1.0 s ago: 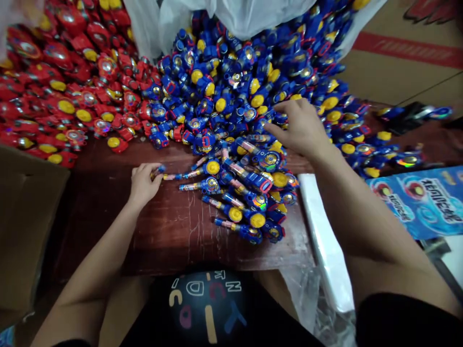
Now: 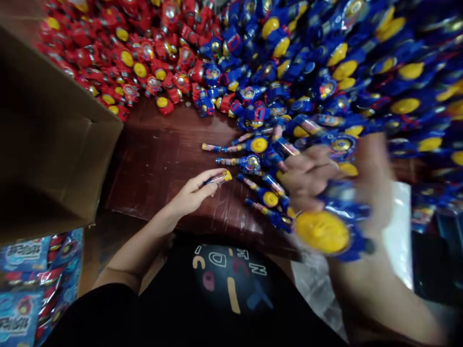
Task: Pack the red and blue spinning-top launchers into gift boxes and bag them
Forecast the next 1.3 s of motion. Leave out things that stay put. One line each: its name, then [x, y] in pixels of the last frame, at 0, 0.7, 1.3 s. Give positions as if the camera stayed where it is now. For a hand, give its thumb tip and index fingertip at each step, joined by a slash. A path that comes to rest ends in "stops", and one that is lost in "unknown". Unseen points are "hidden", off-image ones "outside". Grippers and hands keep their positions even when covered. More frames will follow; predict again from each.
small candy tube with yellow cap: [218, 179] [173, 191] [199, 215]
blue launcher with yellow disc: [333, 227] [219, 203] [230, 219]
left hand: [217, 186]/[224, 171] [177, 189]/[179, 183] [206, 217]/[212, 210]
right hand: [399, 143]/[325, 165] [215, 215]/[210, 198] [224, 225]/[216, 209]

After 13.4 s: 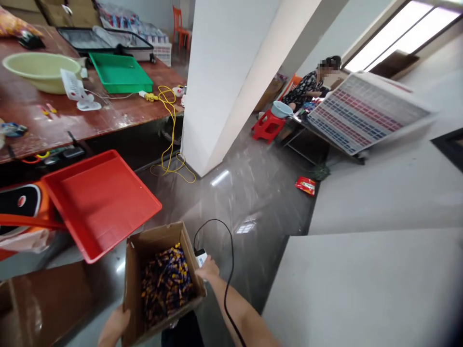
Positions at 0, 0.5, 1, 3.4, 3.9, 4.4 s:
open cardboard box for candy tubes: [162, 281] [157, 265] [154, 310] hidden hidden hidden
white power bank with black cable: [202, 258] [198, 256] [203, 287] hidden hidden hidden
left hand: [130, 310]/[128, 311] [129, 295]/[124, 298] outside unknown
right hand: [199, 260]/[203, 259] [196, 263]/[202, 260] [196, 302]/[205, 293] unknown

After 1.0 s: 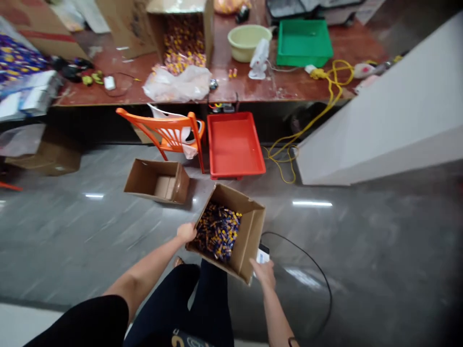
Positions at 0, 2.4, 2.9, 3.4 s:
open cardboard box for candy tubes: [226, 231] outside outside outside
white power bank with black cable: [263, 256] outside outside outside
right hand: [252, 257]/[260, 261] outside outside outside

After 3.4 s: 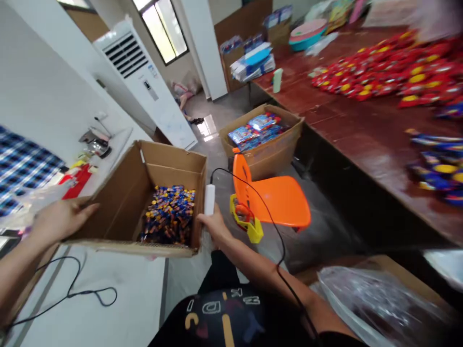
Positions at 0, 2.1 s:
open cardboard box for candy tubes: [145, 200] [268, 44]
white power bank with black cable: [209, 200] [282, 77]
right hand: [197, 215]/[203, 202] [266, 77]/[278, 78]

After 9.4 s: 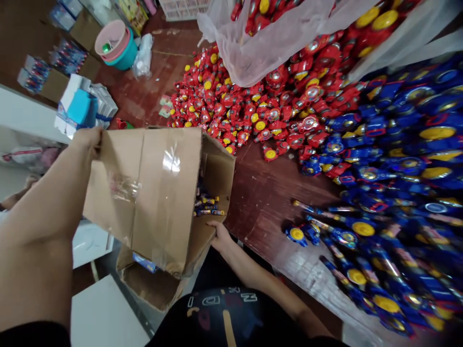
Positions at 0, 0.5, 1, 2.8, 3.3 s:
open cardboard box for candy tubes: [159, 193] [175, 180] [188, 168] stops

